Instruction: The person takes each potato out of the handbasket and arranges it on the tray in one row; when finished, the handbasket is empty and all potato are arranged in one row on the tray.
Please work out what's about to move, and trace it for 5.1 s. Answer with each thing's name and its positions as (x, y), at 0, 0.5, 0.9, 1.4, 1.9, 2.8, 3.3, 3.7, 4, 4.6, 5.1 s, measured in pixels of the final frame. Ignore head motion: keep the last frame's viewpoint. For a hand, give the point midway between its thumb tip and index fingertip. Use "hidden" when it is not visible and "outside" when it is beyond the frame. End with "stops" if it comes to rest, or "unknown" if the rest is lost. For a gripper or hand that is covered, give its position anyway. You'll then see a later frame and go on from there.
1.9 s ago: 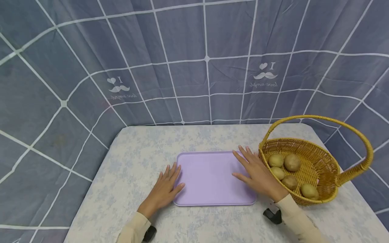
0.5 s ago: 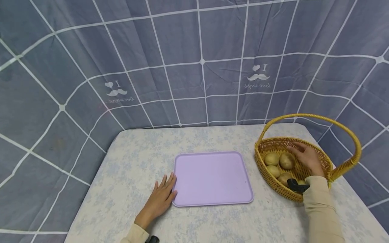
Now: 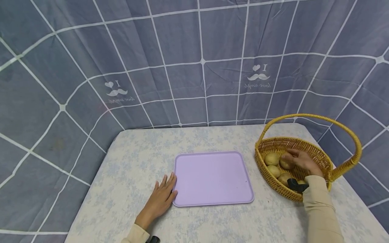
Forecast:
large brown potato: (286, 161) (287, 160) (288, 160) (293, 144) (230, 147) (184, 173) stops
right hand: (284, 153) (286, 155) (287, 154) (293, 140) (229, 142) (178, 170) (176, 170) (177, 168) (182, 162) (235, 134) (274, 132)

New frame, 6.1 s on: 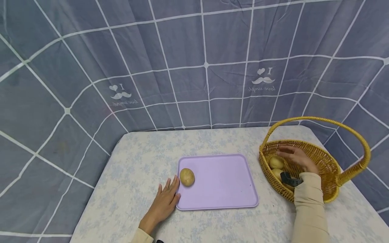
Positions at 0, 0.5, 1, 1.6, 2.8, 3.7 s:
round yellow potato: (276, 163) (275, 162) (275, 163) (285, 148) (209, 164) (201, 177)
right hand: (276, 150) (273, 157) (275, 159) (286, 144) (208, 160) (197, 174)

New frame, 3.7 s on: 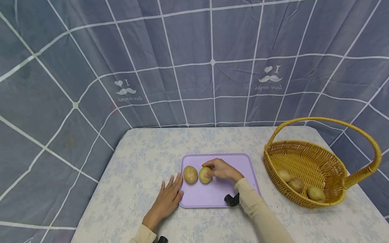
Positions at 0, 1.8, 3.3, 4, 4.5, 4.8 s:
yellow potato with dark spot: (284, 175) (284, 175) (285, 171) (270, 151) (228, 163) (220, 172)
right hand: (201, 171) (275, 160) (278, 166) (267, 147) (223, 159) (214, 168)

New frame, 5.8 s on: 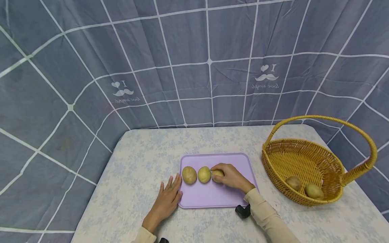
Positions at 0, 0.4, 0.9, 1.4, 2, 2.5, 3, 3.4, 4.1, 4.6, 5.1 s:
small dark brown potato: (294, 184) (294, 184) (294, 184) (294, 184) (294, 184) (294, 184) (293, 180) (292, 179) (275, 151) (239, 161) (232, 175)
right hand: (209, 174) (209, 172) (207, 174) (219, 163) (289, 155) (284, 170) (282, 179) (283, 179) (269, 149) (233, 159) (223, 173)

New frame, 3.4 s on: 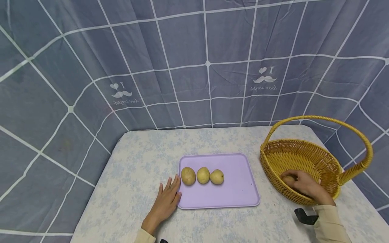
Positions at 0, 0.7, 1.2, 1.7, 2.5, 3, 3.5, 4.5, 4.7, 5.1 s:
small dark brown potato: (289, 180) (273, 153) (238, 162) (230, 176) stops
oval yellow potato: (311, 192) (311, 192) (311, 192) (311, 192) (311, 192) (311, 192) (311, 192) (309, 189) (304, 187) (300, 185)
right hand: (280, 180) (267, 151) (232, 161) (222, 174) (220, 177) (223, 175) (254, 164) (297, 180) (296, 184) (295, 184)

